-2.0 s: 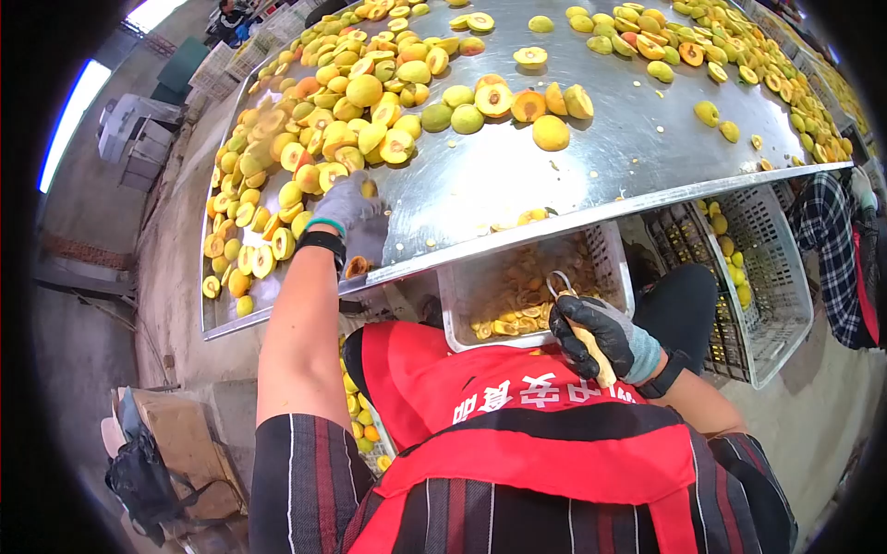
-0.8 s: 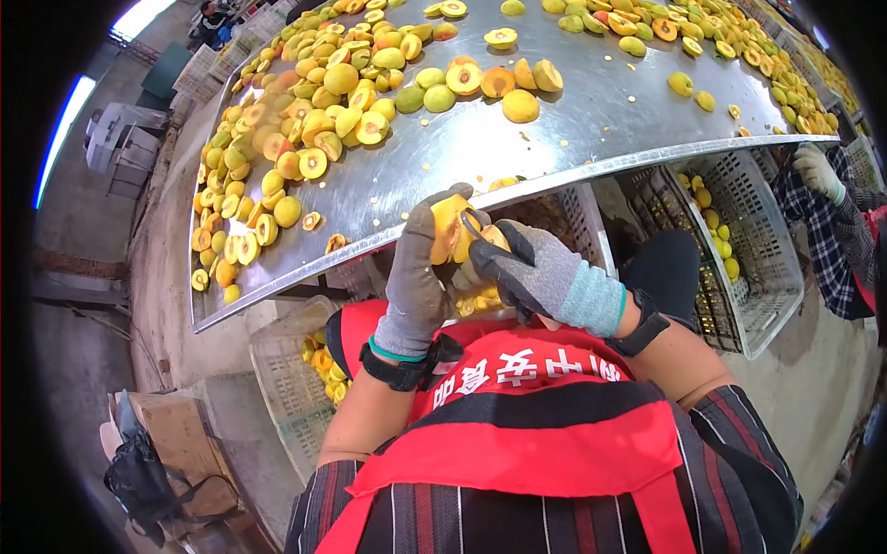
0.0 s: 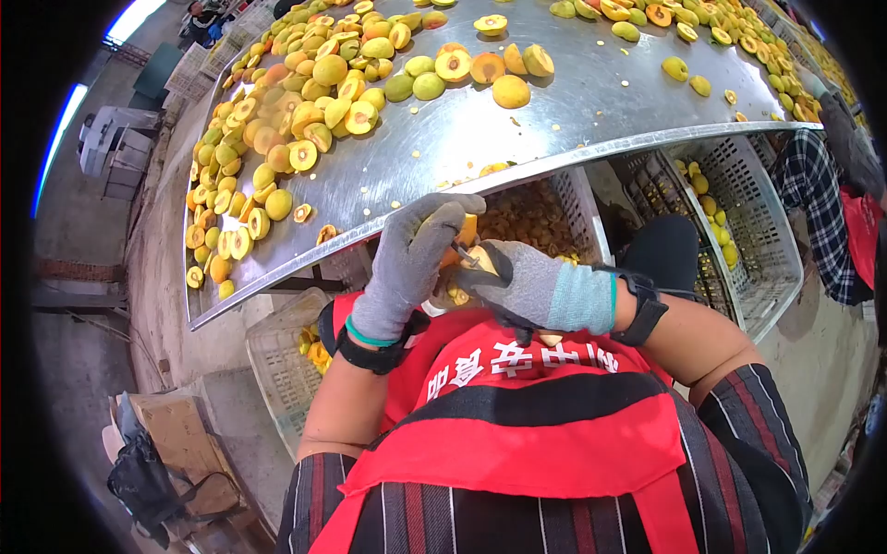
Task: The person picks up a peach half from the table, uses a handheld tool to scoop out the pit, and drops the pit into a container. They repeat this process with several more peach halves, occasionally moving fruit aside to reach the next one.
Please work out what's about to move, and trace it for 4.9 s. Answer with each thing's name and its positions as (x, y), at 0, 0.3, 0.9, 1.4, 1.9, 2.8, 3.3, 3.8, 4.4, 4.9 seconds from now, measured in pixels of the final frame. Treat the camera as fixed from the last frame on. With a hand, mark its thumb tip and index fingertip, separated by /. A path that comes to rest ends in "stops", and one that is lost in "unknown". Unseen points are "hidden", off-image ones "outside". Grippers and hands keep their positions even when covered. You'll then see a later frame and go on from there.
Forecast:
wooden-handled pitting tool: (488, 269) (483, 264) (528, 289) (525, 280) (530, 269) (479, 157) (429, 21) (365, 21) (339, 80) (382, 35)
yellow peach half: (462, 233) (461, 228) (479, 228) (458, 204) (291, 329) hidden hidden hidden hidden hidden
heap of peach halves: (333, 69) (333, 69) (333, 69) (333, 69) (333, 69) (333, 69) (333, 69) (333, 109) (365, 163) (381, 182)
left hand: (458, 213)/(477, 212) (467, 214)/(481, 211) (469, 207)/(498, 206) (421, 178)/(468, 168) (258, 286)/(248, 270) (276, 176)/(279, 167) (242, 131)/(225, 136) (268, 110)/(266, 93) (297, 114)/(306, 93) (227, 149)/(209, 148)
right hand: (464, 284)/(472, 288) (454, 284)/(464, 271) (484, 260)/(496, 294) (505, 247)/(500, 280) (508, 245)/(520, 279) (468, 180)/(467, 153) (408, 17)/(428, 19) (353, 25)/(357, 24) (335, 88)/(337, 88) (359, 28)/(371, 31)

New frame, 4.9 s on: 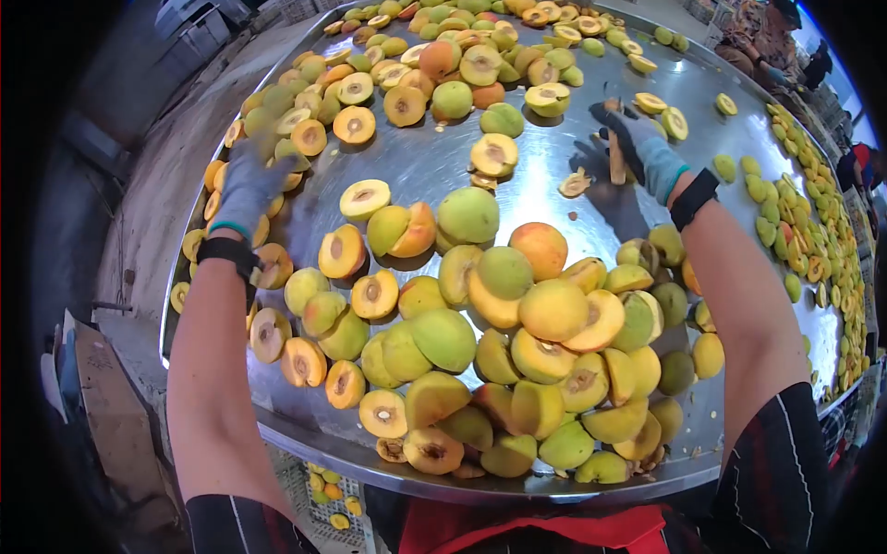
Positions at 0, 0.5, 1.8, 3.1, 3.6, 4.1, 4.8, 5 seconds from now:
wooden-handled pitting tool: (615, 145) (500, 111) (705, 534) outside outside outside outside (581, 543)
left hand: (289, 159)/(262, 133) (327, 120)/(332, 105) outside/(578, 544) outside outside outside outside/(635, 544) (632, 551)/(635, 537)
right hand: (595, 110)/(599, 123) (458, 74)/(460, 89) outside/(688, 528) outside outside outside outside outside/(571, 545)

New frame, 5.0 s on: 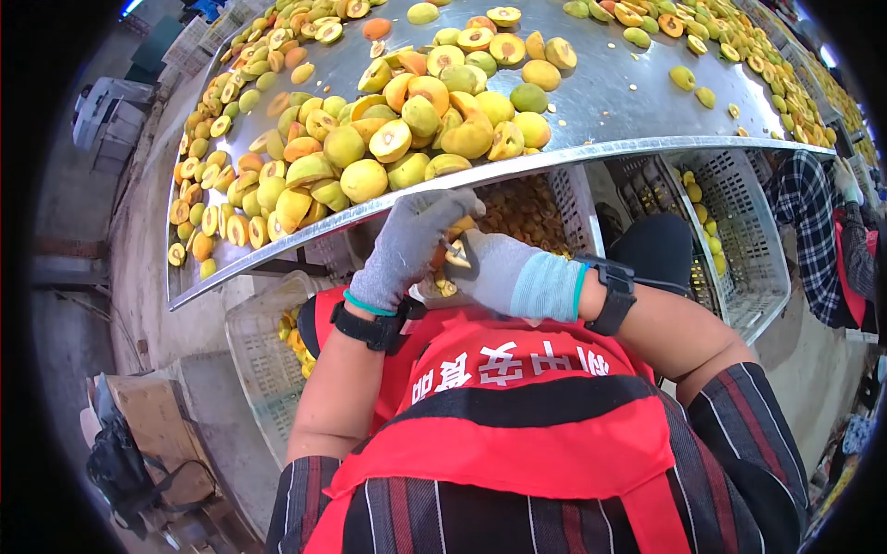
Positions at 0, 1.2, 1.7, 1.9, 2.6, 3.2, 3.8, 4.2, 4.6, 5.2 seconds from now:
wooden-handled pitting tool: (457, 256) (535, 246) (530, 257) (512, 261) (435, 252) (437, 245) (454, 241) (446, 262) (478, 280) (454, 242)
yellow peach half: (456, 231) (351, 247) hidden hidden hidden hidden hidden hidden hidden hidden
large orange-yellow peach half: (292, 208) (292, 208) (292, 200) (261, 206) (379, 250) (398, 241) (374, 251) (377, 236) (397, 234) (411, 240)
left hand: (456, 197)/(477, 202) (351, 230)/(358, 212) (307, 214)/(279, 191) (269, 221)/(266, 192) (379, 283)/(363, 195) (382, 239)/(379, 187) (355, 276)/(368, 193) (325, 233)/(369, 181) (350, 236)/(376, 186) (360, 232)/(401, 187)
right hand: (452, 279)/(454, 267) (520, 199)/(506, 226) (509, 221)/(502, 241) (483, 239)/(481, 248) (430, 279)/(446, 252) (436, 291)/(446, 269) (450, 275)/(458, 236) (436, 293)/(445, 259) (426, 252)/(437, 256) (449, 271)/(468, 237)

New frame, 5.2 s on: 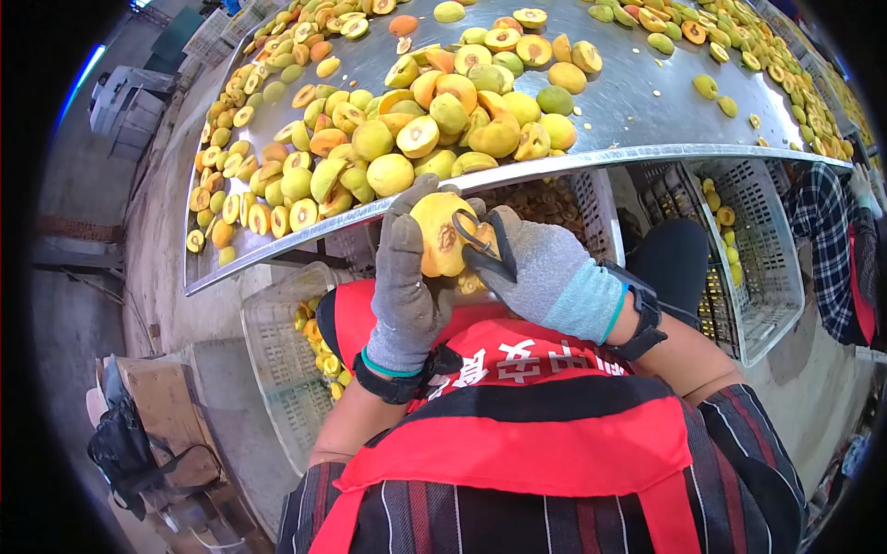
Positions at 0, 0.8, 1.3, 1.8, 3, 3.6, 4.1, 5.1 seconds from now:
wooden-handled pitting tool: (481, 238) (490, 240) (471, 236) (521, 245) (471, 234) (460, 238) (470, 235) (481, 260)
large orange-yellow peach half: (443, 233) (453, 225) (463, 219) (493, 216) (440, 201) (450, 197) stops
left hand: (392, 223)/(432, 181) (433, 223)/(435, 174) (451, 227)/(439, 182) (479, 231)/(467, 163) (418, 154)/(456, 165) (459, 175)/(464, 174) (467, 183)/(462, 169) (465, 185)/(464, 173)
right hand: (476, 266)/(495, 235) (475, 272)/(470, 243) (475, 274)/(471, 229) (488, 256)/(476, 245) (451, 255)/(449, 234) (446, 255)/(447, 233) (447, 255)/(454, 233) (439, 262)/(439, 260)

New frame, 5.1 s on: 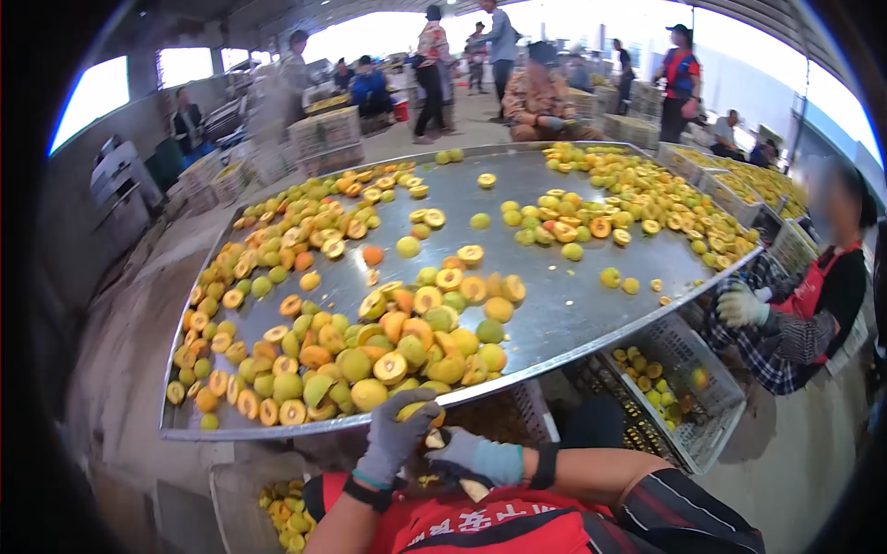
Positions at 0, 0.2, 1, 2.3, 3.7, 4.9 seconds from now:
wooden-handled pitting tool: (446, 454) (446, 447) (448, 433) (436, 430) (439, 435) (457, 459)
left hand: (432, 407)/(430, 399) (420, 398)/(416, 384) (439, 388)/(439, 385) (400, 383)/(416, 370) (402, 382)/(417, 376) (388, 393)/(430, 401)
right hand: (418, 457)/(417, 456) (419, 446)/(421, 453) (429, 444)/(425, 438) (418, 445)/(427, 450) (424, 447)/(423, 445) (435, 463)/(440, 470)

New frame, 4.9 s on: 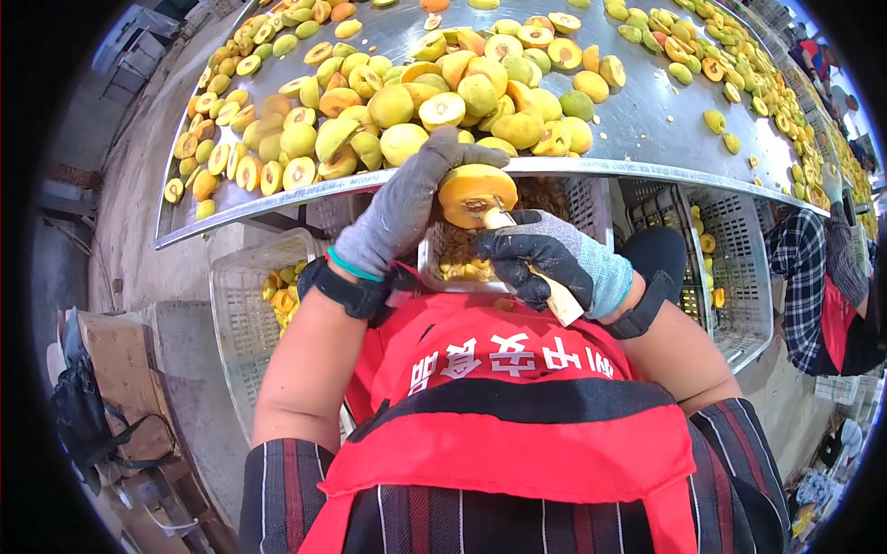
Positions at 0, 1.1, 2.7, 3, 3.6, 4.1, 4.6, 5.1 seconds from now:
wooden-handled pitting tool: (527, 256) (535, 269) (525, 283) (503, 268) (541, 247) (539, 264) (663, 175) (608, 202)
large orange-yellow peach half: (477, 195) (510, 202) (500, 207) (477, 190) (358, 218) hidden hidden hidden
orange peach half: hidden hidden hidden hidden hidden hidden (412, 136) (490, 174)
left hand: (442, 127)/(499, 158) (513, 172)/(519, 166) (478, 169)/(509, 164) (438, 151)/(484, 154) (313, 202)/(352, 178) (389, 173)/(366, 139) (423, 158)/(397, 122) (437, 138)/(501, 138)
right hand: (493, 255)/(494, 268) (497, 247)/(515, 266) (492, 271)/(500, 280) (482, 279)/(480, 283) (525, 215)/(513, 222) (529, 230)/(512, 241) (652, 189)/(634, 183) (593, 216)/(570, 200)

